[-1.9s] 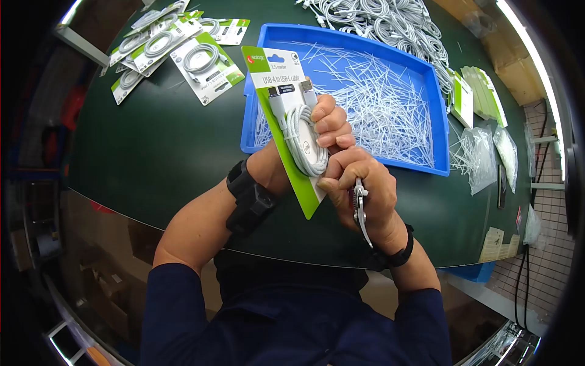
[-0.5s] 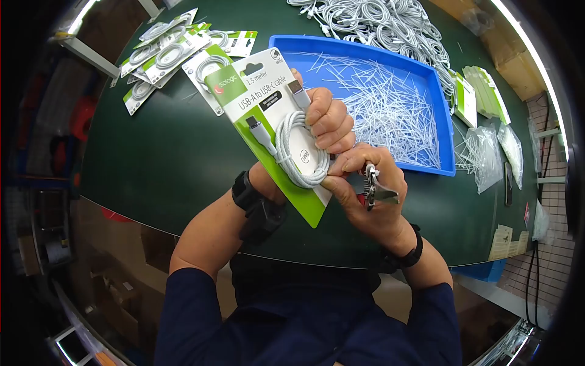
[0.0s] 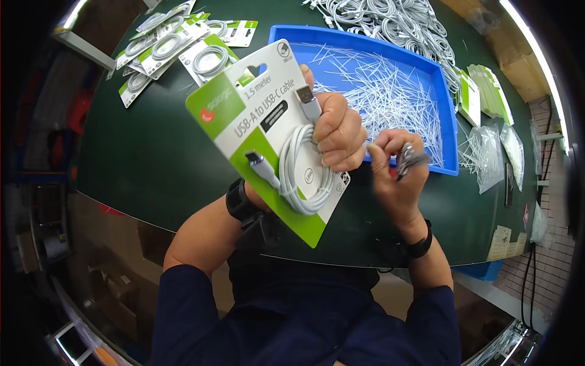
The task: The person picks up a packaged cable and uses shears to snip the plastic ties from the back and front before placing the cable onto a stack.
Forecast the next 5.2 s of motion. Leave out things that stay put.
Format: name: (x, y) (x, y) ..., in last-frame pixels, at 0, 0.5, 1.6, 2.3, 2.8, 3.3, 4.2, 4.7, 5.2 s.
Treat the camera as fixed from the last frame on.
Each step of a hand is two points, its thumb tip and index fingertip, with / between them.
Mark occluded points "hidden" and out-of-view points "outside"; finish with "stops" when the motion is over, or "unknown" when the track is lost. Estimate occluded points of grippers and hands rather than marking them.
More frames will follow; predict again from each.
red-handled metal shears: (405, 162) (418, 123) (417, 121) (417, 124) (390, 125) (386, 124) (372, 139) (377, 143) (369, 144)
USB cable on green-white card: (274, 142) (139, 143) hidden hidden hidden hidden hidden hidden hidden
USB cable on green-white card: (210, 62) (210, 62) (217, 67) (249, 47) (330, 85) (330, 90) (344, 101) (326, 90) (309, 81)
left hand: (297, 73)/(308, 132) (128, 104)/(145, 128) (188, 84)/(200, 58) (232, 29)/(248, 19) (328, 67)/(336, 52) (332, 74)/(338, 55) (345, 73)/(354, 73) (321, 60)/(335, 60) (286, 53)/(311, 49)
right hand: (367, 146)/(386, 152) (395, 126)/(405, 119) (405, 132)/(413, 103) (406, 145)/(414, 103) (383, 153)/(406, 109) (379, 152)/(402, 108) (367, 170)/(382, 123) (373, 170)/(387, 127) (368, 172)/(381, 127)

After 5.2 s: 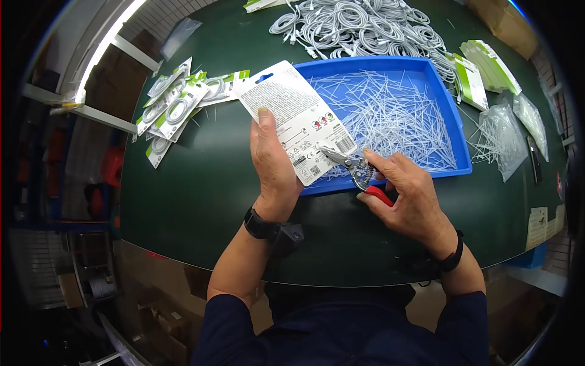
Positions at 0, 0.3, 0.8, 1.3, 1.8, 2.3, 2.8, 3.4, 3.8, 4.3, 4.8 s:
red-handled metal shears: (359, 170) (358, 170) (356, 174) (389, 150) (347, 188) (336, 207) (341, 202) (344, 188) (362, 178) (386, 138) (401, 131)
USB cable on green-white card: (297, 124) (299, 125) (299, 129) (274, 87) (248, 155) (240, 159) (241, 162) (270, 177) (172, 192) hidden hidden
left hand: (262, 109)/(287, 95) (264, 111)/(287, 98) (270, 114)/(291, 102) (261, 101)/(261, 83) (254, 96)/(272, 139) (243, 97)/(269, 150) (233, 101)/(268, 149) (253, 119)/(291, 160) (144, 150)/(175, 173) (121, 272)/(137, 267) (190, 118)/(177, 106)
right hand: (366, 197)/(366, 152) (364, 197)/(365, 151) (362, 200)/(364, 158) (382, 180)/(393, 129) (357, 218)/(352, 166) (352, 231)/(338, 186) (356, 221)/(345, 182) (323, 205)/(336, 184) (350, 196)/(358, 170) (372, 160)/(380, 131) (386, 153)/(391, 123)

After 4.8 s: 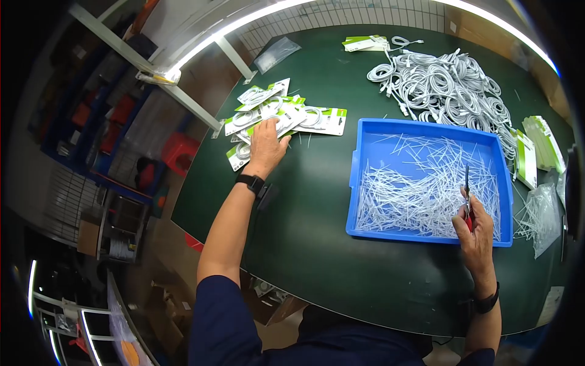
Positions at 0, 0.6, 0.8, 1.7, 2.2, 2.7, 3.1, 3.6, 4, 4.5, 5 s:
red-handled metal shears: (467, 201) (450, 216) (444, 218) (436, 222) (423, 234) (422, 233) (420, 231) (419, 231) (421, 230) (428, 228) (447, 226)
USB cable on green-white card: (277, 123) (322, 137) (379, 168) (406, 194) (385, 180) (387, 183) (398, 190) (403, 193) (406, 195) (415, 189) (347, 185)
left hand: (285, 138)/(275, 122) (306, 122)/(313, 115) (366, 152)/(376, 142) (402, 180)/(404, 165) (371, 164)/(380, 155) (371, 169)/(381, 158) (384, 174)/(395, 164) (393, 181)/(402, 166) (399, 184)/(406, 167) (413, 183)/(412, 163) (372, 148)/(382, 174)
right hand: (453, 217)/(461, 193) (442, 242)/(457, 194) (436, 246)/(454, 200) (431, 243)/(448, 209) (423, 257)/(432, 220) (422, 257)/(432, 220) (416, 256)/(429, 216) (416, 256)/(429, 215) (418, 253)/(430, 215) (425, 251)/(439, 214) (439, 251)/(455, 209)

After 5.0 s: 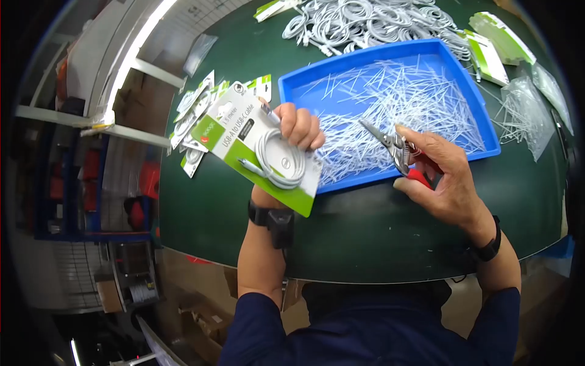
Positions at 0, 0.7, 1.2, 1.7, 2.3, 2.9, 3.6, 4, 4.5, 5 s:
red-handled metal shears: (398, 152) (360, 209) (371, 192) (365, 184) (407, 130) (406, 136) (415, 124) (391, 144) stops
USB cable on green-white card: (262, 149) (265, 167) (264, 170) (291, 179) (190, 268) hidden hidden hidden hidden hidden
USB cable on green-white card: (251, 90) (251, 90) (251, 90) (251, 90) (251, 90) (251, 90) (238, 89) (310, 113) (330, 126) (334, 129)
left hand: (269, 101)/(289, 123) (250, 113)/(291, 155) (239, 114)/(284, 154) (262, 129)/(309, 164) (156, 257)/(185, 255) (229, 127)/(223, 111) (227, 96)/(227, 76) (284, 103)/(299, 92) (313, 120)/(320, 103) (321, 126)/(326, 105)
right hand: (401, 184)/(398, 128) (377, 233)/(360, 189) (378, 212)/(369, 177) (349, 208)/(357, 184) (401, 153)/(405, 126) (396, 164)/(400, 123) (411, 158)/(413, 100) (401, 177)/(403, 119) (398, 176)/(402, 122) (397, 177)/(399, 126)

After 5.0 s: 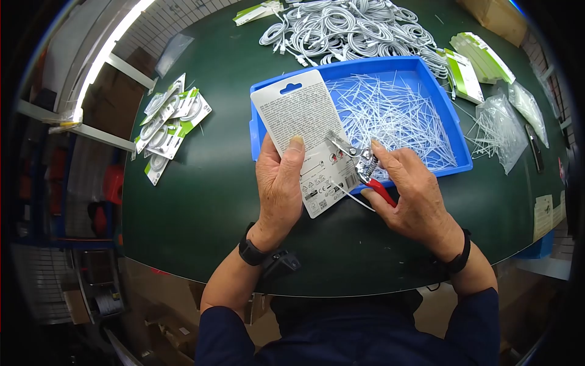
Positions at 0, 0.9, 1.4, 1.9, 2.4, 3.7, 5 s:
red-handled metal shears: (364, 163) (355, 181) (359, 182) (352, 187) (352, 186) (361, 174) (340, 204)
USB cable on green-white card: (308, 143) (322, 145) (311, 143) (284, 139) (285, 143) (220, 156) (235, 175)
left hand: (296, 140)/(302, 118) (303, 134)/(319, 117) (284, 127)/(305, 113) (244, 129)/(273, 110) (247, 132)/(273, 117) (210, 117)/(225, 139) (234, 115)/(262, 166)
right hand: (370, 193)/(376, 142) (367, 212)/(364, 161) (369, 206)/(365, 162) (364, 212)/(358, 167) (361, 211)/(356, 165) (369, 205)/(364, 148) (361, 221)/(340, 183)

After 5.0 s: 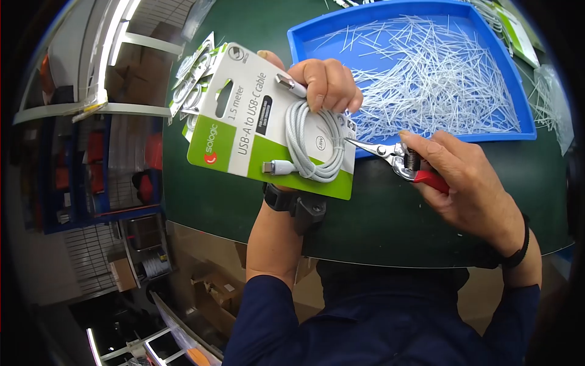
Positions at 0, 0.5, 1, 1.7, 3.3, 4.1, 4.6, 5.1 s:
red-handled metal shears: (402, 159) (425, 161) (419, 164) (488, 93) hidden (457, 116) (434, 116) (431, 118)
USB cable on green-white card: (274, 124) (347, 149) (364, 144) (259, 201) hidden hidden hidden hidden
USB cable on green-white card: hidden hidden hidden hidden hidden (324, 77) (351, 89) (361, 89)
left hand: (266, 53)/(307, 109) (342, 114)/(364, 101) (384, 112)/(390, 132) (213, 160)/(276, 190) unknown
right hand: (425, 183)/(404, 134) (402, 171)/(416, 140) (399, 171)/(407, 153) (459, 113)/(463, 98) unknown

